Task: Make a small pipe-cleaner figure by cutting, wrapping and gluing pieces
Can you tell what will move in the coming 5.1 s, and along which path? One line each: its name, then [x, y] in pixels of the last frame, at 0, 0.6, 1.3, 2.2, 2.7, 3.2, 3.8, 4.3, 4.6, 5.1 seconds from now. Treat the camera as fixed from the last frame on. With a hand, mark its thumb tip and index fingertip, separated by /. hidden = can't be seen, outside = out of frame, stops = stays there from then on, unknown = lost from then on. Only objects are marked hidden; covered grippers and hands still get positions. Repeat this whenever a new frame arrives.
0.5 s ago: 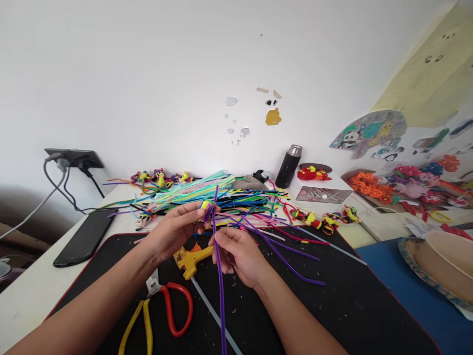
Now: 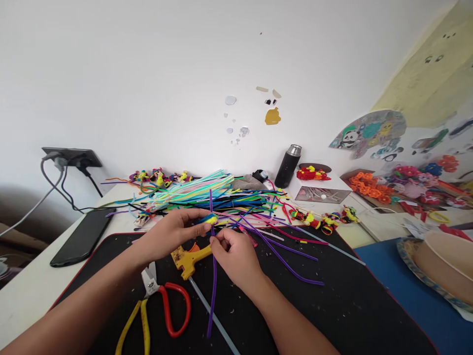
yellow and blue pipe-cleaner figure with long purple stem: [211, 221] [208, 216] [167, 183] [160, 182] [172, 189] [195, 212] [197, 215] [200, 219] [200, 221] [202, 226]
yellow hot glue gun: [186, 260] [186, 260] [181, 261] [182, 265] [215, 252] [242, 217] [238, 206] stops
left hand: [215, 225]/[218, 221] [210, 220]/[214, 222] [164, 180]/[177, 184] [154, 178]/[173, 182] [171, 186]/[182, 192] [197, 214]/[198, 224] [198, 218]/[201, 224] [201, 223]/[205, 223] [200, 225]/[205, 223] [204, 226]/[207, 228]
right hand: [211, 239]/[215, 250] [204, 238]/[209, 251] [193, 264]/[192, 254] [198, 273]/[192, 261] [215, 259]/[214, 264] [240, 212]/[231, 225] [237, 205]/[229, 218] [235, 205]/[230, 223] [232, 209]/[229, 228] [233, 209]/[230, 232]

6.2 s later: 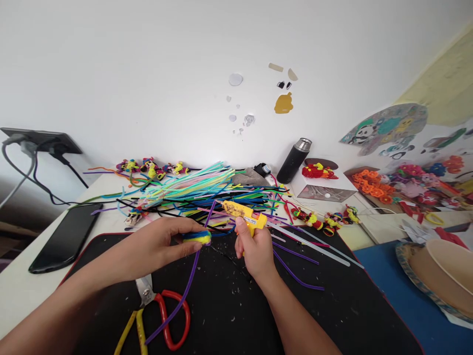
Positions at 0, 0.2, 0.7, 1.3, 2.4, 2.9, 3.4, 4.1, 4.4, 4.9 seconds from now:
right hand: [238, 217]/[237, 243] [238, 216]/[238, 245] [237, 217]/[238, 245] [237, 216]/[238, 246] [236, 218]/[238, 246] [236, 218]/[238, 248] [236, 218]/[238, 247] [236, 218]/[240, 250] [238, 217]/[235, 236] [248, 211]/[231, 227]

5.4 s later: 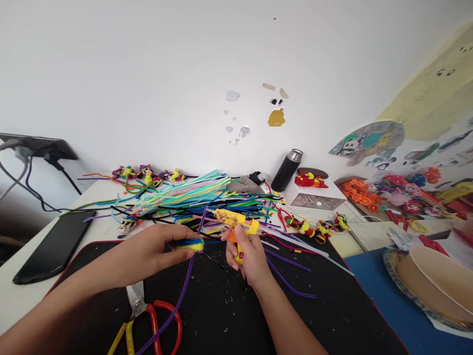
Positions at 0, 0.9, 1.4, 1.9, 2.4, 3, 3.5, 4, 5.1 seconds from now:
right hand: [238, 223]/[223, 241] [233, 224]/[230, 248] [233, 224]/[232, 248] [232, 225]/[232, 249] [231, 226]/[233, 251] [232, 226]/[235, 254] [231, 226]/[235, 254] [230, 227]/[232, 250] [227, 231]/[232, 259]

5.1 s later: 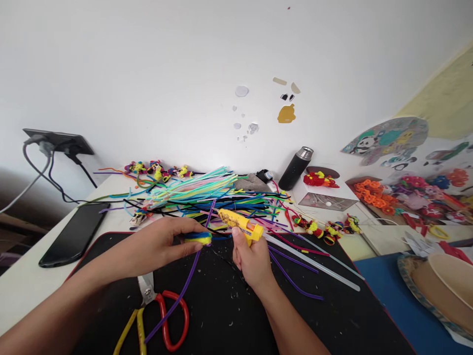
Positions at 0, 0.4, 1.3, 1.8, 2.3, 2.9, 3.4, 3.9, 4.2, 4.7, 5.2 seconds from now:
left hand: [205, 242]/[210, 238] [206, 244]/[212, 240] [210, 249]/[215, 245] [209, 244]/[215, 242] [208, 243]/[212, 240] [205, 241]/[212, 235] [203, 235]/[207, 229] [204, 241]/[211, 236] stops
right hand: [234, 227]/[238, 255] [234, 227]/[241, 257] [236, 224]/[235, 246] [239, 223]/[239, 245] [241, 221]/[240, 244] [242, 221]/[239, 243] [239, 223]/[236, 243] [238, 224]/[235, 244] stops

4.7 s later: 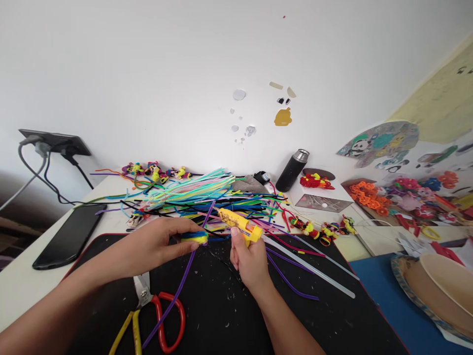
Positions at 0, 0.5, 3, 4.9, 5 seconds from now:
yellow and blue pipe-cleaner figure with long purple stem: [200, 239] [200, 237] [199, 238] [177, 214] [176, 215]
yellow hot glue gun: [242, 224] [241, 225] [238, 227] [209, 245] [206, 249]
left hand: [202, 242]/[207, 237] [201, 242]/[208, 234] [200, 242]/[207, 236] [176, 224]/[184, 213] [175, 223]/[183, 213]
right hand: [233, 226]/[235, 251] [232, 227]/[232, 249] [228, 228]/[224, 237] [199, 254]/[200, 256] [196, 258]/[198, 260]

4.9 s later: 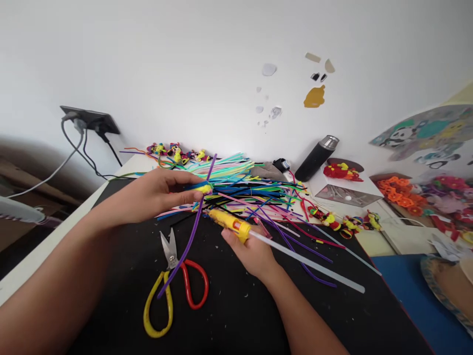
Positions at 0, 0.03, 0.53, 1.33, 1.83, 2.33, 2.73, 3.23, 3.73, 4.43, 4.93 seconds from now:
yellow and blue pipe-cleaner figure with long purple stem: [205, 190] [204, 191] [194, 192] [208, 204] [213, 201] [218, 189] [225, 199] [218, 194] [224, 200] [211, 180] [210, 182]
yellow hot glue gun: [231, 224] [228, 227] [208, 251] [211, 252] [204, 257] stops
left hand: [207, 198]/[210, 191] [206, 197]/[210, 191] [194, 200]/[205, 202] [207, 212]/[208, 214] [215, 207]/[216, 209] [220, 195]/[221, 201] [227, 204]/[230, 209] [216, 198]/[218, 207] [225, 203]/[228, 209] [212, 182]/[218, 178] [212, 183]/[220, 175]
right hand: [223, 231]/[222, 233] [220, 234]/[220, 236] [207, 257]/[214, 253] [214, 262]/[216, 246] [215, 245]/[215, 237] [218, 199]/[211, 211] [225, 207]/[221, 214] [229, 212]/[221, 222] [225, 204]/[221, 207] [229, 205]/[224, 219] [232, 203]/[229, 219]

